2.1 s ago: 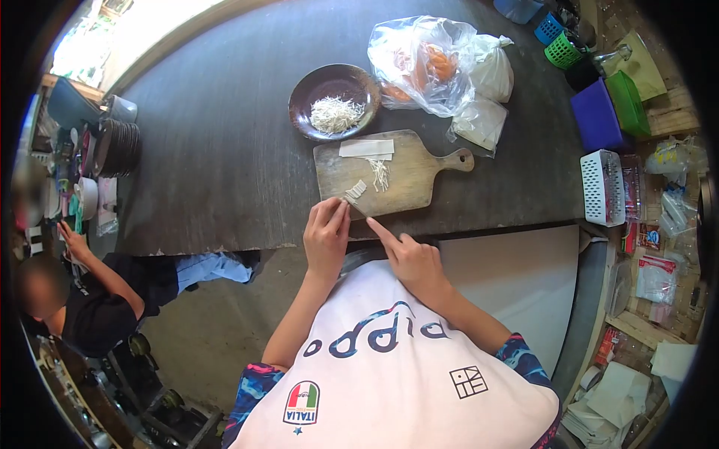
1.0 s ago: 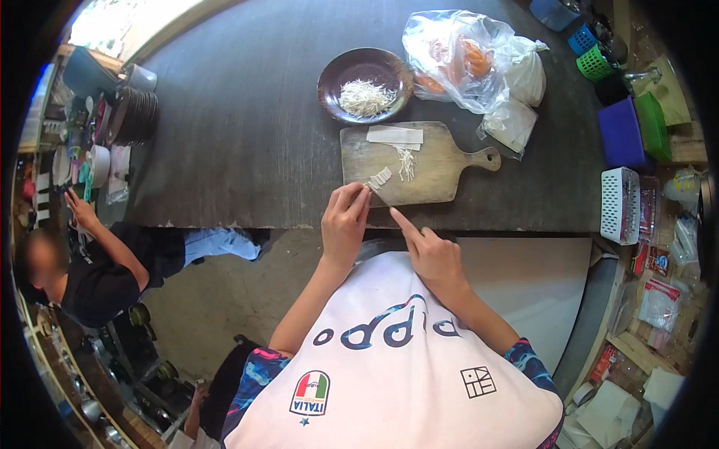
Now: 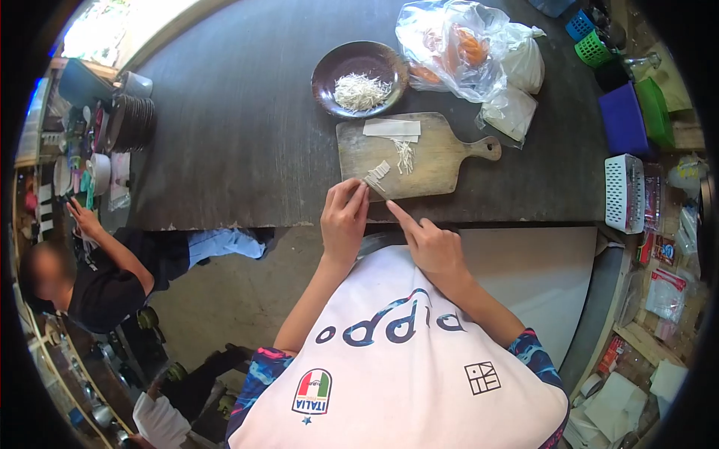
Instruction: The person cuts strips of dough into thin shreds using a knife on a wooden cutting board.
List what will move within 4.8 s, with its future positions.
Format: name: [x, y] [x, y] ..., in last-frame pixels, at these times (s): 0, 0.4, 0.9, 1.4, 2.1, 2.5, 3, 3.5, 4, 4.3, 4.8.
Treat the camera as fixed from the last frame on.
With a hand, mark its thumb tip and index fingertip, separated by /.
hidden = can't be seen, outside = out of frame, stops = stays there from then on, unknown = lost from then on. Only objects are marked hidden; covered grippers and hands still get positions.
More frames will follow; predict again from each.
small kitchen knife: [380, 194] [369, 185] [368, 186] [372, 190] [372, 192] [377, 196] [385, 193] [405, 191] [403, 195] [401, 195] [395, 189]
short pale dough strip: [366, 182] [366, 184] [365, 185] [365, 185] [363, 185] [358, 188] [361, 184] [381, 180] stops
left hand: [366, 195]/[364, 185] [364, 196]/[363, 185] [364, 195]/[362, 186] [363, 195]/[362, 187] [363, 196]/[362, 186] [360, 193]/[354, 180] [356, 194]/[348, 184] [381, 193]/[381, 181] [375, 195]/[382, 181] stops
right hand: [404, 229]/[389, 200] [394, 218]/[380, 190] [396, 219]/[379, 191] [397, 221]/[381, 194] [397, 225]/[382, 196] [403, 231]/[390, 202] [413, 223]/[401, 200] [427, 218]/[428, 196] [419, 215]/[425, 213] [416, 212]/[426, 218] [408, 203]/[420, 210]

